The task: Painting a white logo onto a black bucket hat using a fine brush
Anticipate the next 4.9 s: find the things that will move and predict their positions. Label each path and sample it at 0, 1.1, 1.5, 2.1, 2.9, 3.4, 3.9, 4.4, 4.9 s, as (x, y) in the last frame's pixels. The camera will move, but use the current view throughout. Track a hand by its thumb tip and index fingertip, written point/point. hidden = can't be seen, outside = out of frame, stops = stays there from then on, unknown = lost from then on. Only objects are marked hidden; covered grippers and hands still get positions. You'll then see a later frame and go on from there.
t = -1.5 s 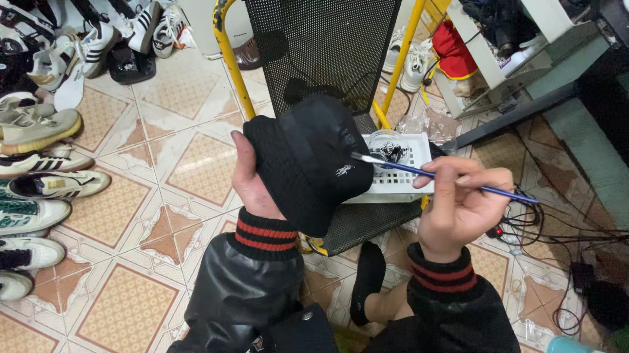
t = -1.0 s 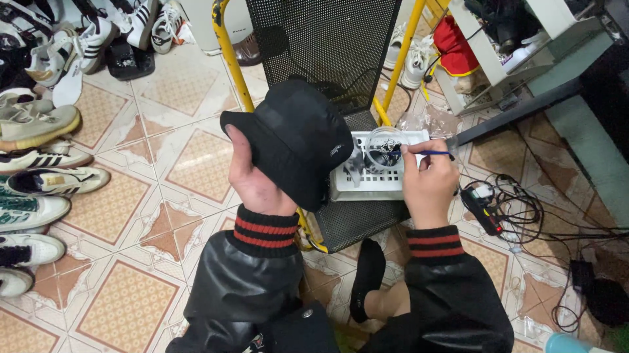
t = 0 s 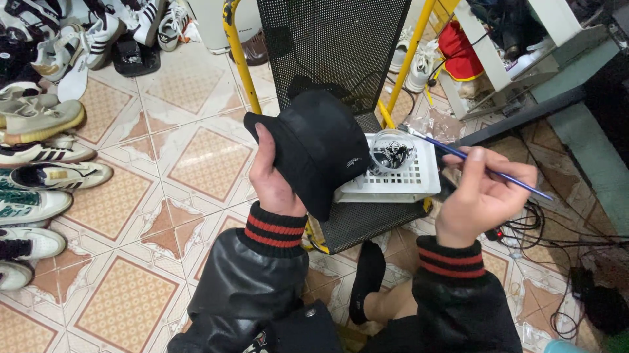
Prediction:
black bucket hat with white logo: (312, 148) (321, 154) stops
blue-handled fine paintbrush: (476, 162) (417, 180) (421, 185) (418, 184) (423, 191) (426, 197) (424, 195) stops
left hand: (260, 128)/(302, 106) (280, 133)/(307, 111) stops
right hand: (481, 151)/(495, 166) (411, 166)/(427, 186) (414, 167)/(434, 190) (406, 165)/(422, 192) (411, 170)/(430, 200) (413, 171)/(428, 202) (412, 172)/(428, 203) (410, 169)/(419, 198) (408, 169)/(423, 199)

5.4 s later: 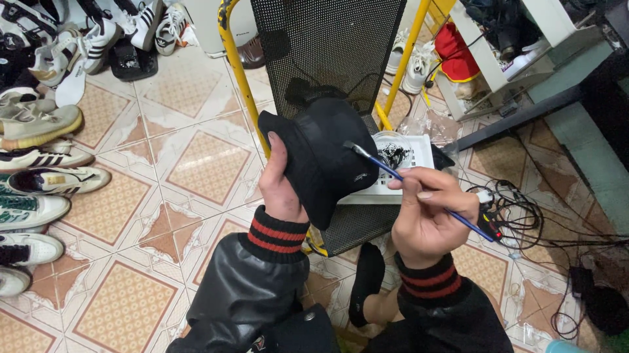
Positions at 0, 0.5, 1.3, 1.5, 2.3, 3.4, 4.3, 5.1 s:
black bucket hat with white logo: (320, 157) (320, 157) (304, 150) (292, 145) (301, 149) (319, 165) stops
blue-handled fine paintbrush: (420, 192) (417, 194) (465, 169) (436, 156) (420, 156) (452, 173) (449, 176) (448, 177)
left hand: (274, 134)/(304, 114) (274, 134)/(305, 113) (233, 138)/(288, 105) (212, 142)/(264, 103) (231, 138)/(264, 119) (248, 133)/(308, 116) (247, 134)/(308, 115) (246, 133)/(300, 118)
right hand: (407, 173)/(422, 200) (400, 177)/(418, 205) (469, 155)/(485, 170) (432, 147)/(439, 156) (407, 152)/(415, 157) (462, 162)/(478, 174) (457, 164)/(475, 179) (458, 165)/(475, 181)

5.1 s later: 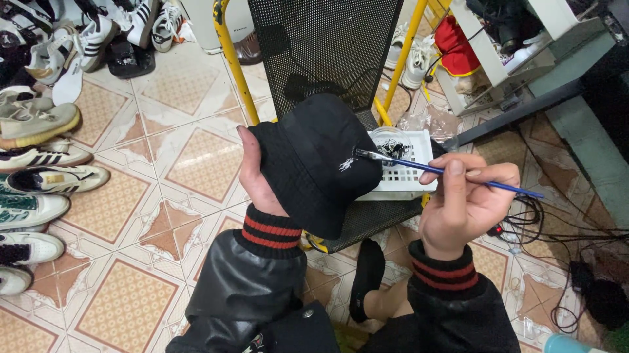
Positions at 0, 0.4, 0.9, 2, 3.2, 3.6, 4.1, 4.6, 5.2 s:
blue-handled fine paintbrush: (447, 174) (456, 174) (460, 174) (455, 187) (479, 183) (424, 153) (425, 152) (438, 163) (414, 178)
left hand: (242, 131)/(296, 114) (240, 131)/(303, 111) (243, 131)/(300, 112) (259, 138)/(303, 112) (254, 137)/(301, 114) (269, 121)/(303, 113) (271, 118)/(313, 113) (288, 117)/(330, 118) (282, 120)/(318, 118)
right hand: (457, 162)/(474, 177) (465, 162)/(483, 177) (472, 161)/(485, 177) (453, 169)/(477, 195) (478, 163)/(500, 184) (410, 149)/(416, 156) (417, 144)/(423, 152) (449, 150)/(463, 168) (407, 161)/(426, 183)

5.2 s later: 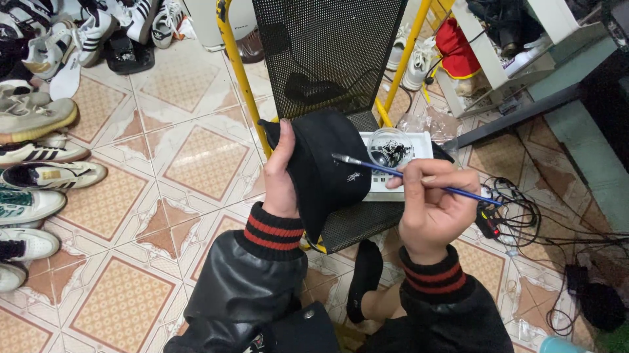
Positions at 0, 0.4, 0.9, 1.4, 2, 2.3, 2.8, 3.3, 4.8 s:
black bucket hat with white logo: (320, 169) (318, 167) (317, 166) (315, 166) (307, 154) (287, 137) (296, 138) (295, 139) (310, 143)
blue-handled fine paintbrush: (417, 179) (422, 189) (421, 193) (425, 204) (437, 200) (463, 162) (404, 157) (426, 158) (403, 193)
left hand: (285, 119)/(321, 117) (280, 120)/(321, 121) (271, 116)/(317, 117) (267, 122)/(309, 118) (246, 127)/(284, 110) (214, 154)/(250, 105) (250, 149)/(256, 124) (262, 159)/(258, 126) (281, 162)/(276, 131)
right hand: (410, 162)/(429, 184) (413, 170)/(433, 193) (400, 175)/(422, 204) (400, 179)/(420, 209) (425, 178)/(443, 206) (458, 146)/(470, 161) (391, 155)/(400, 160) (415, 149)/(421, 155) (394, 178)/(416, 203)

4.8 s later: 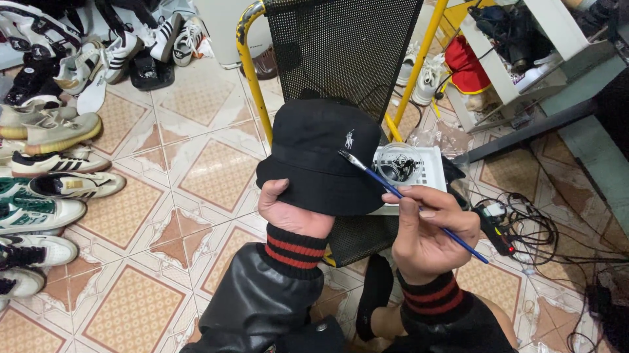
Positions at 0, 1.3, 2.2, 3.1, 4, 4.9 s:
black bucket hat with white logo: (322, 158) (321, 158) (323, 158) (323, 159) (317, 156) (296, 158)
blue-handled fine paintbrush: (413, 207) (414, 208) (434, 202) (435, 198) (482, 188) (429, 170)
left hand: (294, 176)/(290, 146) (292, 172)/(286, 142) (289, 173)/(285, 153) (288, 168)/(286, 152) (224, 174)/(279, 127) (205, 179)/(256, 136)
right hand: (404, 193)/(426, 217) (405, 191)/(424, 216) (433, 186)/(449, 214) (431, 181)/(448, 209) (479, 172)/(496, 188) (415, 167)/(422, 172)

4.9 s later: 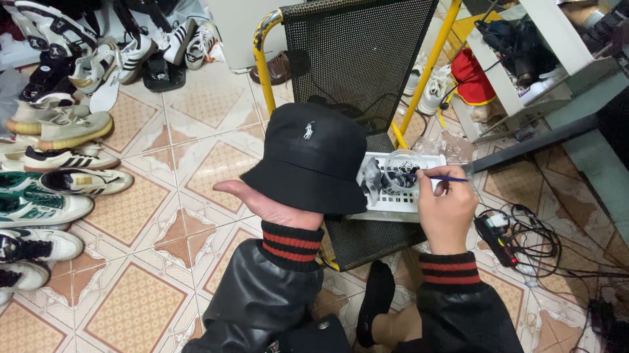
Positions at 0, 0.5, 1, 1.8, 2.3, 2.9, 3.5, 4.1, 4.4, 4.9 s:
black bucket hat with white logo: (310, 160) (317, 155) (326, 161) (341, 167) (342, 168) (344, 169) (344, 168) (336, 164) (334, 159) (331, 164)
blue-handled fine paintbrush: (435, 176) (443, 180) (511, 194) (461, 197) (475, 193) (477, 197) (467, 206) (489, 185) (430, 179) (450, 177)
left hand: (222, 177)/(271, 137) (253, 160)/(275, 136) (287, 171)/(294, 141) (301, 172)/(312, 143) (299, 171)/(311, 144) (302, 171)/(315, 144) (305, 173)/(316, 142) (298, 168)/(310, 139) (263, 158)/(301, 126) (268, 157)/(306, 130)
right hand: (422, 173)/(429, 178) (431, 172)/(437, 175) (518, 185)/(544, 204) (461, 190)/(487, 204) (481, 185)/(505, 202) (483, 187)/(504, 209) (462, 191)/(486, 218) (488, 173)/(501, 187) (417, 174)/(424, 179) (444, 171)/(452, 174)

